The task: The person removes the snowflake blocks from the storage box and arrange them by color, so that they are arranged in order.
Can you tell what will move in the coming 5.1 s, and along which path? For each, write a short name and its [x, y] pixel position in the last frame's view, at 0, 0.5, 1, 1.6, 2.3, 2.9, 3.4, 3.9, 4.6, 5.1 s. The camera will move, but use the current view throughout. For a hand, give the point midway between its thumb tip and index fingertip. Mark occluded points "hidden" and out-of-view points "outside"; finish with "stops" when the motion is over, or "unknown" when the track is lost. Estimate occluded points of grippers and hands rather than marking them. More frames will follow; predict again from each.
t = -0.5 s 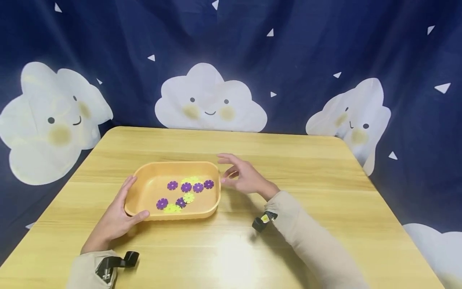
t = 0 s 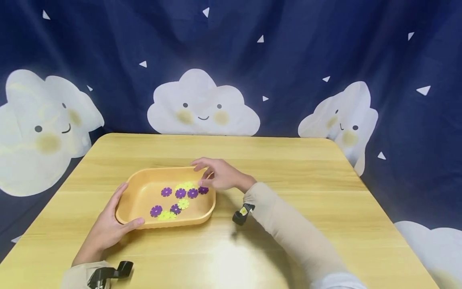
purple snowflake block: [180, 193] [180, 193] [180, 193] [180, 193] [180, 193] [181, 196] [180, 195] [176, 186] [187, 176] [199, 169]
right hand: [192, 174] [186, 176] [179, 179] [175, 188] [177, 195] [179, 199] [180, 198] [176, 188] [184, 179] [196, 172]

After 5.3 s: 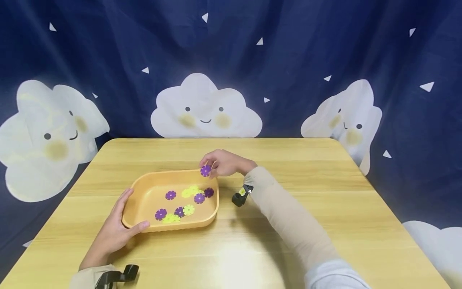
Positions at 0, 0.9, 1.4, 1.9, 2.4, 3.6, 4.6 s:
purple snowflake block: [206, 171] [225, 169] [236, 171] [243, 172] [249, 175] [250, 179] [249, 180]
right hand: [203, 173] [223, 171] [234, 173] [241, 175] [246, 177] [249, 182] [247, 181]

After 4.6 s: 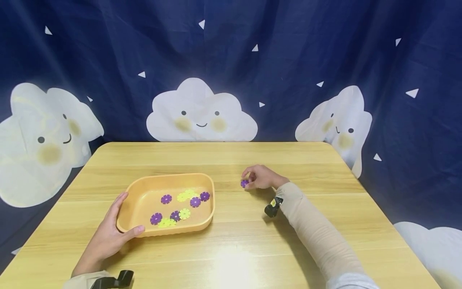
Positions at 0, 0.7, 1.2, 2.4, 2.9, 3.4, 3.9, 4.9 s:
right hand: [243, 184] [233, 178] [227, 178] [197, 185] [185, 190] [177, 195] [172, 203] [171, 208]

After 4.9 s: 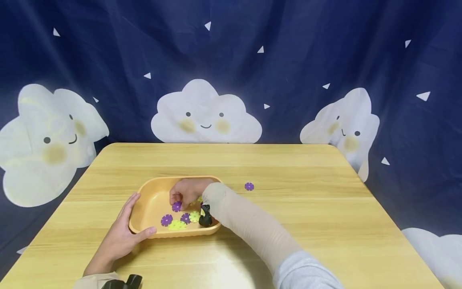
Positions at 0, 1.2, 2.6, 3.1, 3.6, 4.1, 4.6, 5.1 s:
purple snowflake block: [177, 206] [182, 186] [213, 172] [225, 172] [238, 174] [247, 176] [254, 181] [258, 184]
right hand: [175, 209] [180, 189] [211, 175] [223, 174] [236, 177] [246, 179] [253, 184] [257, 186]

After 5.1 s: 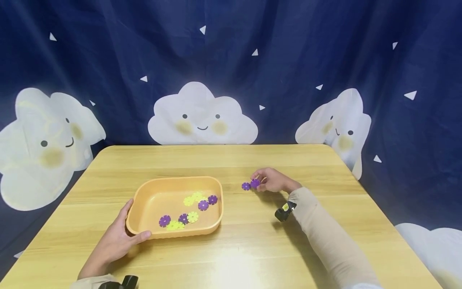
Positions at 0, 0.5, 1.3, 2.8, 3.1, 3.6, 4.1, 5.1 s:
right hand: [254, 186] [254, 188] [254, 189] [238, 181] [232, 179] [221, 179] [208, 182] [184, 195]

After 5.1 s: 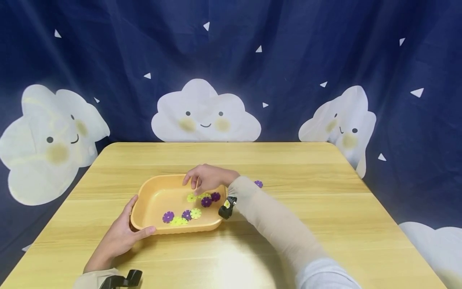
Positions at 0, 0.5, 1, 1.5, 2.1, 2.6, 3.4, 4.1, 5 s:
purple snowflake block: [168, 217] [168, 217] [168, 217] [168, 217] [169, 215] [167, 205] [176, 189] [198, 178] [223, 174]
right hand: [187, 191] [177, 203] [169, 208] [166, 215] [168, 216] [165, 206] [172, 190] [195, 180] [220, 176]

